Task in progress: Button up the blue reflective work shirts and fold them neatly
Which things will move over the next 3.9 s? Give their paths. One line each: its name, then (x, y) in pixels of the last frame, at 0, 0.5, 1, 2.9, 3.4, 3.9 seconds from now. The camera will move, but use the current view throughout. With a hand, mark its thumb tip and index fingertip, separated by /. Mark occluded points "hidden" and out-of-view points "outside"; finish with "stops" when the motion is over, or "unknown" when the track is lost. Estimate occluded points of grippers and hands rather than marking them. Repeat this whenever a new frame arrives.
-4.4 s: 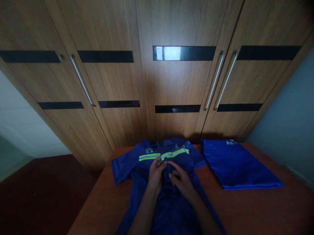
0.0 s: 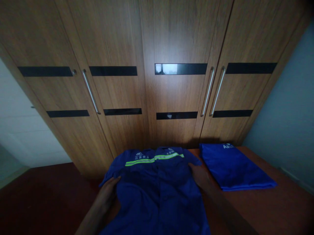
blue work shirt with green reflective stripe: (158, 193) (161, 191) (169, 191) (169, 187) stops
left hand: (124, 177)/(123, 178) (128, 179)/(129, 180) (130, 176)/(130, 178) (127, 161)/(126, 162) (125, 161)/(123, 164) (128, 176)/(130, 177)
right hand: (188, 171)/(187, 168) (208, 140)/(205, 135) (210, 164)/(209, 166) (206, 148)/(206, 151) (208, 150)/(209, 153) (209, 168)/(211, 171)

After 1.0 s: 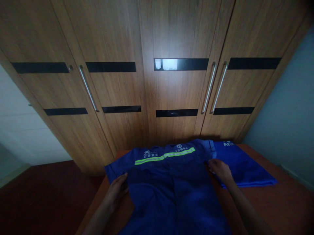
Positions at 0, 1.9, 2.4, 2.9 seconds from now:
left hand: (130, 174)/(130, 176) (127, 159)/(126, 160) (124, 159)/(123, 163) (128, 175)/(130, 175)
right hand: (211, 162)/(210, 164) (207, 146)/(206, 149) (208, 148)/(209, 151) (209, 167)/(211, 169)

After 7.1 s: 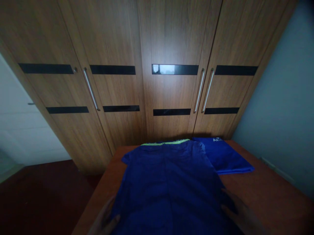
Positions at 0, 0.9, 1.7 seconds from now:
blue work shirt with green reflective stripe: (168, 184) (167, 179) (162, 181)
left hand: (118, 210)/(117, 194) (132, 150)/(131, 145) (125, 153)/(122, 148)
right hand: (226, 204)/(223, 191) (187, 195)/(184, 183) (179, 198)/(177, 186)

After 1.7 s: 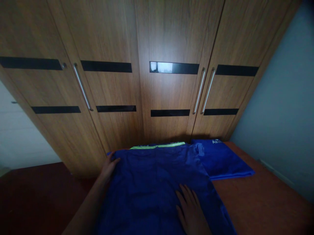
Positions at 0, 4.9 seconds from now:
right hand: (178, 206)/(175, 192) (212, 195)/(210, 190)

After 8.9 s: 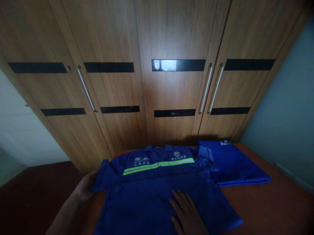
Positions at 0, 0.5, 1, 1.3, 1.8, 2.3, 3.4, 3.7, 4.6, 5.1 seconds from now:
blue work shirt with green reflective stripe: hidden (160, 186) (161, 188) (162, 188) (163, 188) (157, 190) (156, 192) (156, 192) (158, 191) (160, 190)
right hand: (175, 218)/(169, 200) (176, 218)/(169, 200) (175, 218)/(168, 200) (175, 218)/(169, 200) (174, 218)/(168, 200) (201, 171)/(200, 167) unknown

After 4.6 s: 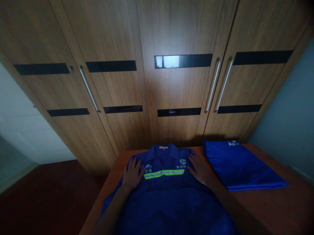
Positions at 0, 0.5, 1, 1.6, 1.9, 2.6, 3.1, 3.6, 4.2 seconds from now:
blue work shirt with green reflective stripe: (163, 193) (164, 192) (163, 189) (164, 199) (166, 219) (169, 217) stops
left hand: (144, 168)/(141, 161) (133, 157)/(134, 155) (134, 157)/(135, 158) (119, 173)/(120, 172) (107, 234)/(116, 233) outside/(170, 222) (167, 231)/(169, 205) (163, 214)/(163, 191) (173, 229)/(176, 205)
right hand: (188, 168)/(189, 158) (189, 151)/(189, 148) (188, 149)/(188, 146) (209, 168)/(205, 167) (231, 226)/(217, 219) outside/(175, 225) (180, 228)/(173, 206) (188, 198)/(186, 181) (228, 204)/(228, 195)

